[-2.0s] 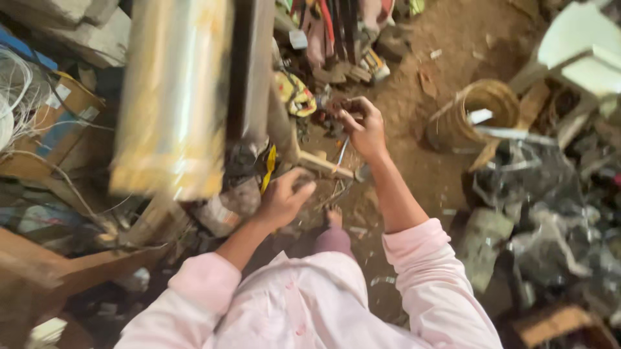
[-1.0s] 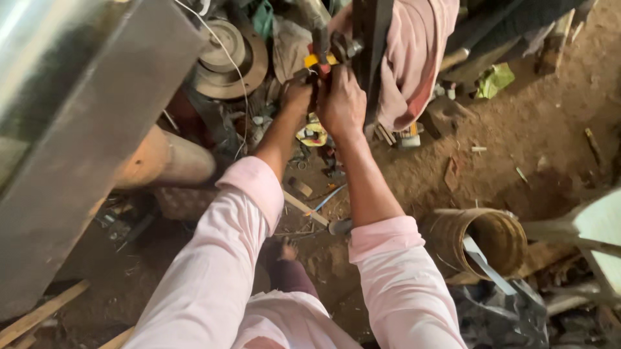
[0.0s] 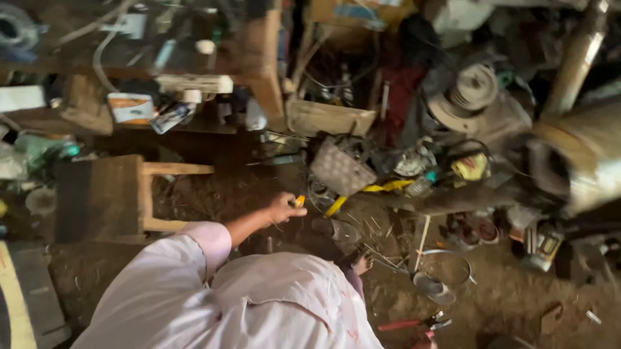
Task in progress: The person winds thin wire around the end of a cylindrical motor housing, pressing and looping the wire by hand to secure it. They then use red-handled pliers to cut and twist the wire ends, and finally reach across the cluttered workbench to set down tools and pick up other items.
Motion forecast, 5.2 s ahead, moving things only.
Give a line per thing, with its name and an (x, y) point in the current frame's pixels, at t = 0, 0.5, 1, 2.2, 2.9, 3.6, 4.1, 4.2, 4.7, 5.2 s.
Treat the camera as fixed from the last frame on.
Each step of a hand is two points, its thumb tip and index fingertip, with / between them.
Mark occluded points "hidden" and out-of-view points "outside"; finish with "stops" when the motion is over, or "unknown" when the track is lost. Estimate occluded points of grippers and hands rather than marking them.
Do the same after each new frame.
red-handled pliers: (423, 326) (404, 271) (379, 266) (423, 299) (459, 289) (456, 302) (450, 299) (450, 292) stops
small yellow and black tool: (299, 202) (231, 115) (243, 42) hidden (245, 38) stops
left hand: (311, 211)/(302, 209) (245, 114)/(238, 111) (248, 57)/(244, 42) (485, 222)/(482, 221) (484, 217)/(481, 216) (488, 222)/(488, 223) (487, 223)/(488, 222) (484, 224)/(486, 223) (484, 223)/(486, 224) (483, 219)/(488, 225)
right hand: (420, 303)/(419, 299) (407, 264)/(406, 259) (381, 274)/(385, 256) (383, 313)/(416, 297) (428, 313)/(444, 299) (428, 331)/(458, 311) (414, 323)/(455, 292) (398, 315)/(464, 292) (398, 310)/(464, 299) (403, 311)/(469, 302)

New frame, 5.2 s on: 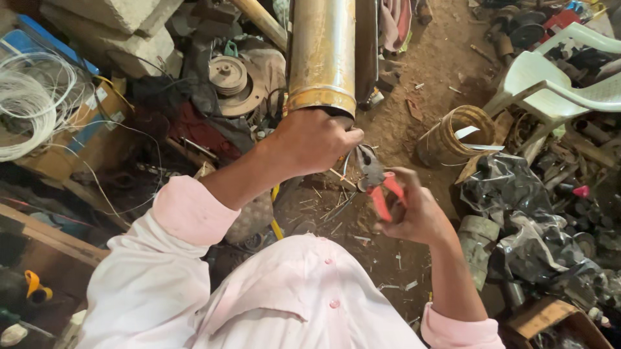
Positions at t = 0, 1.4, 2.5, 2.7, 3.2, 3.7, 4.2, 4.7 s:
red-handled pliers: (378, 182) (395, 187) (403, 203) (390, 209) (362, 189) (360, 184) (364, 180) (354, 186)
left hand: (337, 142)/(342, 141) (360, 154)/(365, 144) (347, 148)/(354, 140) (313, 160)/(328, 144) (316, 147)/(334, 138) (316, 147)/(332, 140) (317, 144)/(336, 135) (314, 141)/(327, 135)
right hand: (382, 225)/(390, 174) (398, 218)/(394, 192) (413, 243)/(403, 215) (401, 245)/(391, 219) (376, 224)/(366, 195) (374, 214)/(366, 192) (377, 210)/(370, 189) (365, 227)/(365, 186)

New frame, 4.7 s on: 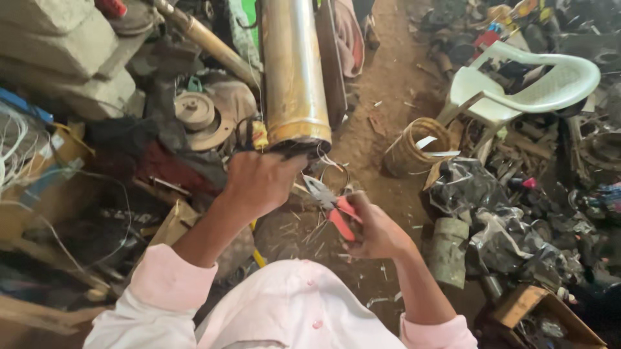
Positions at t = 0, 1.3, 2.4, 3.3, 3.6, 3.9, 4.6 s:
red-handled pliers: (333, 206) (342, 197) (348, 206) (342, 194) (342, 197) (335, 213) (336, 211)
right hand: (349, 244)/(343, 205) (360, 230)/(354, 200) (358, 242)/(357, 211) (358, 224)/(354, 197) (358, 223)/(355, 208) (348, 254)/(336, 212) (349, 258)/(339, 203)

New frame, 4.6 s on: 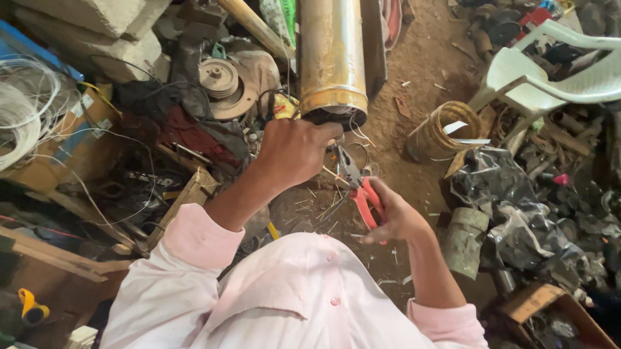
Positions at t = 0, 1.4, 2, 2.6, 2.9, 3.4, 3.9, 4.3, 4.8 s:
red-handled pliers: (359, 189) (344, 207) (330, 204) (312, 199) (311, 198) (320, 192) (345, 203) (357, 191) (357, 195)
left hand: (323, 141)/(338, 136) (330, 154)/(346, 147) (327, 153)/(342, 146) (328, 153)/(332, 150) (329, 153)/(331, 151) (332, 154)/(338, 144) (325, 150)/(338, 145) (320, 152)/(337, 148) (317, 153)/(339, 151)
right hand: (368, 237)/(363, 181) (328, 246)/(341, 217) (311, 234)/(316, 204) (288, 232)/(306, 195) (285, 224)/(304, 194) (290, 214)/(304, 192) (324, 232)/(338, 200) (361, 226)/(366, 203) (362, 229)/(363, 214)

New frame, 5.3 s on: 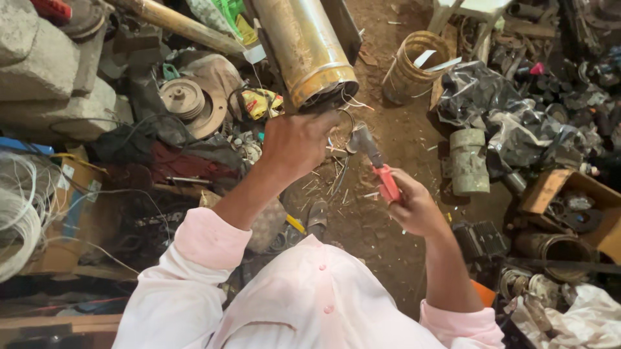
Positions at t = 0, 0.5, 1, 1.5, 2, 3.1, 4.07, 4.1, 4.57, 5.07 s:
red-handled pliers: (379, 167) (307, 184) (152, 317) outside outside outside hidden hidden hidden hidden
left hand: (323, 130)/(342, 119) (320, 201)/(303, 178) (173, 309)/(159, 306) (122, 348)/outside outside outside outside outside outside outside
right hand: (393, 207)/(379, 179) (336, 199)/(318, 191) (287, 224)/(265, 215) (276, 242)/(258, 234) (295, 273)/(273, 266) outside outside outside outside outside

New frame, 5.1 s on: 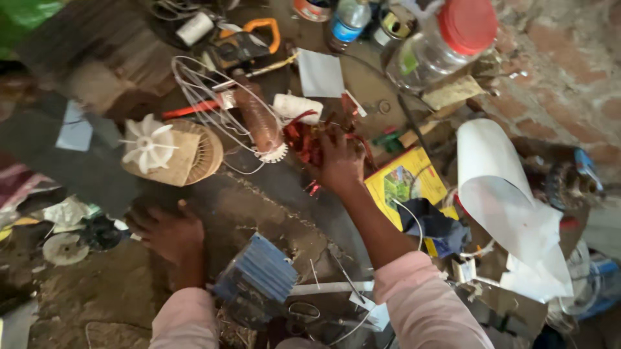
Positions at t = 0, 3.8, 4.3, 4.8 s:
white plastic bag with red print: (532, 254) (567, 263) outside hidden
left hand: (180, 189)/(135, 191) (185, 198)/(138, 197) (183, 195)/(145, 198) (190, 207)/(154, 207)
right hand: (306, 166)/(320, 128) (609, 238)/(614, 209) (400, 156)/(393, 133) (393, 17)/outside

